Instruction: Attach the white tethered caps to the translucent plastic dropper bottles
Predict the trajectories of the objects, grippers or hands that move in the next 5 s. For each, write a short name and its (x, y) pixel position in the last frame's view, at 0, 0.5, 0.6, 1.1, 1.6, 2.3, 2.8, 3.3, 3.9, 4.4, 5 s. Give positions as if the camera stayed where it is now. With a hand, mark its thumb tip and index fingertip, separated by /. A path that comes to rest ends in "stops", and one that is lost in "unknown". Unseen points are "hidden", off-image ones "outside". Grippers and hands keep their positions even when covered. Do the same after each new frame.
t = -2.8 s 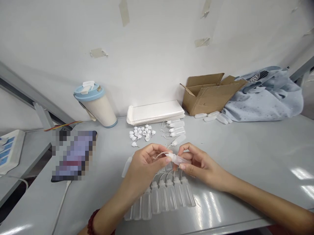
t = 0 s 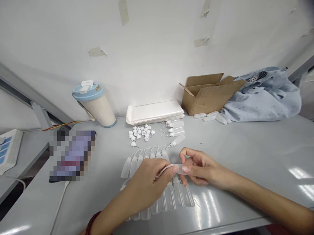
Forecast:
translucent dropper bottle: (183, 169) (184, 169) (183, 170) (183, 170) (186, 172) (182, 170) (178, 162) (182, 132) (179, 134) stops
white cone cap: (175, 168) (176, 169) (176, 169) (175, 169) (176, 172) (172, 171) (170, 164) (172, 131) (172, 135) stops
white cone cap: (133, 144) (133, 144) (133, 144) (133, 144) (133, 144) (133, 144) (133, 144) (133, 144) (131, 145) (141, 145) (146, 146)
left hand: (175, 166)/(173, 185) (176, 167)/(173, 180) (175, 166)/(169, 182) (173, 169)/(162, 184) (175, 176)/(168, 186) (173, 177)/(171, 183) (168, 168)/(172, 165) (129, 145)/(135, 142) (130, 145)/(133, 145) (142, 146)/(141, 146) (150, 147)/(147, 148)
right hand: (182, 167)/(185, 166) (183, 167)/(187, 167) (183, 168)/(187, 167) (182, 169)/(186, 166) (183, 164)/(183, 167) (182, 163)/(194, 175) (181, 157)/(186, 169) (190, 135)/(183, 126) (188, 134)/(185, 126) (177, 164)/(166, 161) (171, 163)/(163, 162)

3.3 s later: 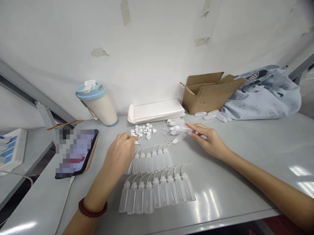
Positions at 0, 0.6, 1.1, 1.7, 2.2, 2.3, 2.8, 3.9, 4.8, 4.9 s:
translucent dropper bottle: (168, 157) (168, 157) (168, 157) (167, 156) (169, 153) (170, 150) (174, 150) (178, 157) (178, 159) (178, 159)
white cone cap: (136, 142) (134, 143) (143, 142) (149, 143) (152, 143) (152, 143) (166, 143) (168, 153) (172, 157) (173, 158)
left hand: (131, 143)/(137, 140) (132, 143)/(135, 144) (143, 143)/(142, 144) (152, 144)/(149, 145) (154, 145)/(151, 145) (154, 145)/(152, 145) (165, 145)/(165, 142) (168, 153)/(168, 161) (173, 153)/(173, 168) (173, 151)/(171, 172)
right hand: (190, 133)/(183, 124) (189, 132)/(186, 124) (178, 161)/(167, 158) (172, 160)/(165, 159) (172, 162)/(168, 160) (174, 160)/(169, 158) (181, 156)/(173, 160) (183, 162)/(176, 165) (189, 162)/(184, 174) (189, 163)/(184, 175)

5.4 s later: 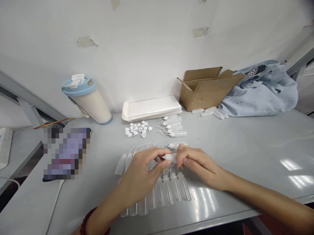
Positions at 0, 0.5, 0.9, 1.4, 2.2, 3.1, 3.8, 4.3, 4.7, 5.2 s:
translucent dropper bottle: (175, 158) (175, 157) (175, 158) (179, 155) (178, 157) (181, 155) (183, 143) (182, 129) (180, 134) (180, 136)
white cone cap: (168, 157) (168, 156) (169, 158) (167, 155) (169, 157) (171, 156) (172, 143) (173, 129) (172, 136) (172, 136)
left hand: (170, 160)/(174, 156) (170, 157)/(173, 161) (170, 155)/(169, 172) (168, 153)/(171, 163) (168, 152)/(166, 171) (173, 156)/(168, 173) (161, 151)/(158, 160) (130, 135)/(133, 137) (135, 137)/(140, 133) (135, 137)/(140, 136)
right hand: (183, 158)/(180, 170) (183, 156)/(181, 169) (181, 154)/(180, 167) (178, 160)/(174, 152) (181, 159)/(171, 155) (183, 155)/(175, 156) (183, 144)/(179, 140) (185, 131)/(184, 127) (184, 132)/(182, 129) (183, 152)/(183, 158)

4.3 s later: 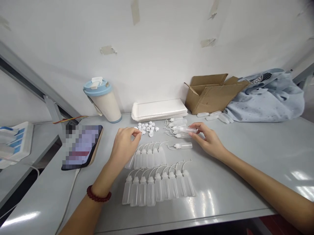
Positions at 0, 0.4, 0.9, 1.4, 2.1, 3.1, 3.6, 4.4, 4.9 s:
white cone cap: (179, 130) (178, 137) stops
translucent dropper bottle: (189, 184) (189, 184) (189, 184) (195, 184) (185, 153) (183, 163) (185, 161) (188, 160) (185, 155)
left hand: (139, 133)/(142, 135) (143, 135)/(147, 132) (143, 136)/(147, 136) (143, 138)/(146, 141) (174, 160)/(175, 157) (178, 159)/(180, 166) (179, 156)/(180, 171) (179, 159)/(178, 168) (176, 159)/(176, 162)
right hand: (190, 133)/(190, 129) (189, 133)/(188, 130) (189, 151)/(189, 156) (194, 188)/(192, 194) (188, 163)/(190, 167) (188, 168)/(193, 173) (187, 160)/(192, 161) (186, 161)/(187, 157) (186, 149)/(180, 154)

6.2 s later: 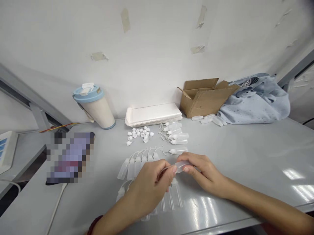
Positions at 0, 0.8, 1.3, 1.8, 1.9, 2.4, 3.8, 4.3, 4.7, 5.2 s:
translucent dropper bottle: (183, 166) (181, 166) (182, 162) (180, 166) (178, 163) (180, 166) (181, 145) (183, 143) stops
white cone cap: (175, 168) (172, 169) (173, 165) (174, 169) (171, 166) (172, 167) (175, 146) stops
translucent dropper bottle: (177, 195) (177, 195) (177, 195) (177, 195) (177, 195) (177, 195) (177, 195) (177, 195) (177, 192) (180, 175)
white cone cap: (129, 143) (129, 143) (129, 143) (129, 143) (129, 143) (129, 143) (129, 145) (141, 146) (155, 155) (164, 164)
left hand: (174, 167)/(169, 184) (174, 171)/(169, 186) (173, 168)/(168, 182) (174, 173)/(173, 185) (174, 171)/(172, 181) (174, 171)/(168, 184) (128, 145)/(134, 144) (142, 148)/(144, 145) (155, 158)/(156, 155) (166, 166)/(167, 162)
right hand: (182, 165)/(176, 168) (181, 164)/(180, 174) (180, 162)/(175, 167) (180, 160)/(179, 172) (181, 159)/(178, 170) (180, 162)/(183, 176) (182, 155)/(176, 154) (182, 174)/(184, 178) (178, 188)/(187, 187) (177, 177)/(184, 178)

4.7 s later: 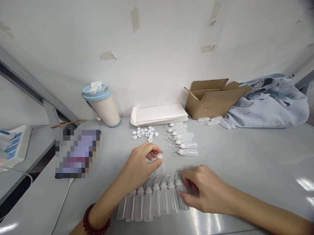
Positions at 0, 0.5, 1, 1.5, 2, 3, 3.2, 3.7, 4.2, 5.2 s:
translucent dropper bottle: (182, 195) (185, 178) (187, 174) (186, 172) (186, 169) (184, 169) (185, 167) (185, 169) (188, 165) (185, 168)
white cone cap: (160, 156) (169, 166) (179, 167) (175, 166) (176, 166) (173, 166) (176, 165) (175, 166) (174, 164) (178, 170)
left hand: (160, 159)/(161, 155) (172, 168)/(172, 164) (181, 172)/(183, 169) (178, 167)/(178, 165) (176, 163)/(177, 169) (179, 174)/(180, 158) (178, 162)/(177, 169) (175, 169)/(179, 169) (176, 167)/(178, 168) (180, 173)/(176, 181)
right hand: (182, 191)/(192, 191) (182, 179)/(190, 181) (184, 176)/(184, 174) (183, 174)/(183, 169) (185, 173)/(183, 166) (183, 170)/(177, 169) (184, 169)/(179, 166) (184, 170)/(180, 169) (185, 170)/(181, 162) (186, 164)/(182, 172)

